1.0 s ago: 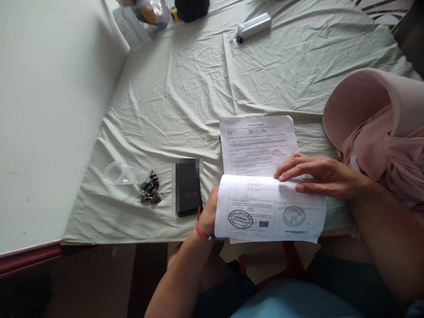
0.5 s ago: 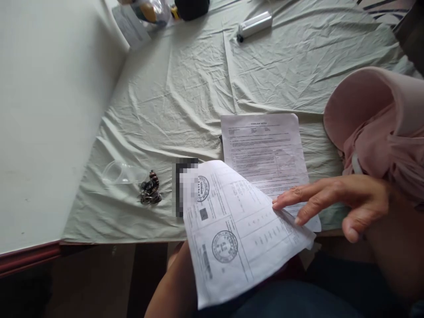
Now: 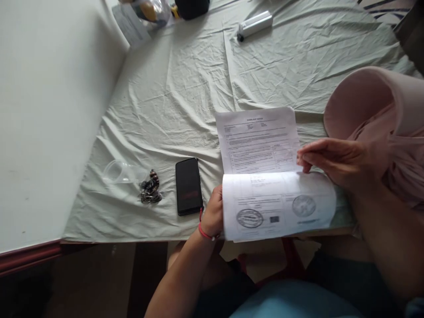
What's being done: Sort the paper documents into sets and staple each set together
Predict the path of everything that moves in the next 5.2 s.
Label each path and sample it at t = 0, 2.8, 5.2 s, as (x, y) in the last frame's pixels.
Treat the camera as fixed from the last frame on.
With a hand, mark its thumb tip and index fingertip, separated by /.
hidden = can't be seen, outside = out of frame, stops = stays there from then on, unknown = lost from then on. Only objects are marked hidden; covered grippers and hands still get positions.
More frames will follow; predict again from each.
left hand: (246, 190)/(248, 189) (251, 196)/(249, 188) (240, 195)/(240, 185)
right hand: (303, 157)/(299, 154) (297, 147)/(297, 144) (310, 183)/(297, 186)

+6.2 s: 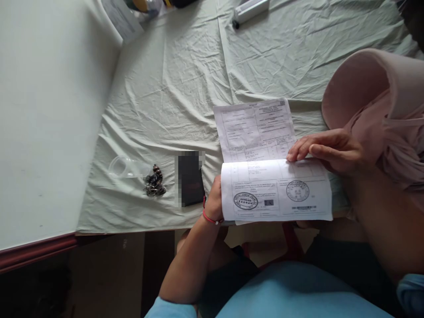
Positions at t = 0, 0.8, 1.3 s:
stack of white paper documents: (266, 164) (266, 175) (264, 159)
right hand: (308, 151)/(300, 161) (312, 164)/(296, 174) (315, 127)/(308, 135)

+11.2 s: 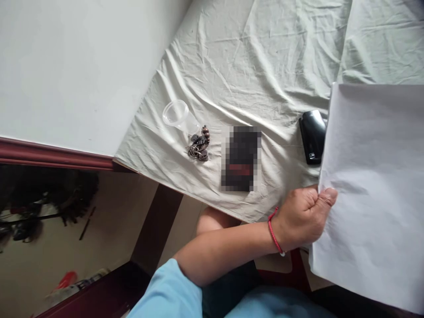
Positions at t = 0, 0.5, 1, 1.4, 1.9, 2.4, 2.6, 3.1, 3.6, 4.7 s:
stack of white paper documents: (374, 190) (416, 196) (400, 192) (395, 192) (394, 195) (404, 195) (404, 192) (420, 188) (394, 181) (392, 183)
left hand: (342, 188)/(317, 214) (347, 194)/(335, 210) (361, 201)/(342, 210) (367, 205)/(349, 207) (359, 204)/(342, 207) (359, 202)/(342, 205) (358, 204)/(343, 202) (363, 201)/(343, 193) (338, 174)/(320, 170) (313, 169)/(294, 156)

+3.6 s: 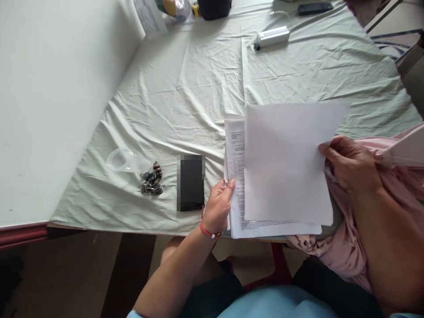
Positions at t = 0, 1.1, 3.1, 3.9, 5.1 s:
stack of white paper documents: (278, 171) (280, 173) (275, 175) (282, 174) (287, 168)
left hand: (242, 178)/(243, 176) (233, 178)/(225, 171) (235, 180)/(231, 173) (239, 179)/(234, 172) (236, 178)/(239, 177)
right hand: (318, 146)/(326, 147) (319, 148)/(324, 144) (326, 145)/(331, 141) (313, 149)/(323, 150) (326, 143)/(325, 139)

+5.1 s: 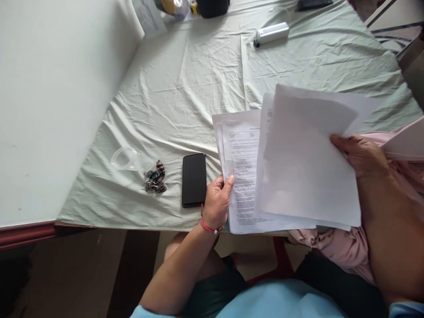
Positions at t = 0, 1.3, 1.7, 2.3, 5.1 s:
stack of white paper documents: (288, 163) (278, 177) (277, 178) (279, 178) (285, 174)
left hand: (238, 174)/(240, 173) (236, 172)/(240, 173) (245, 177)/(241, 173) (248, 181)/(242, 178) (244, 178)/(227, 162)

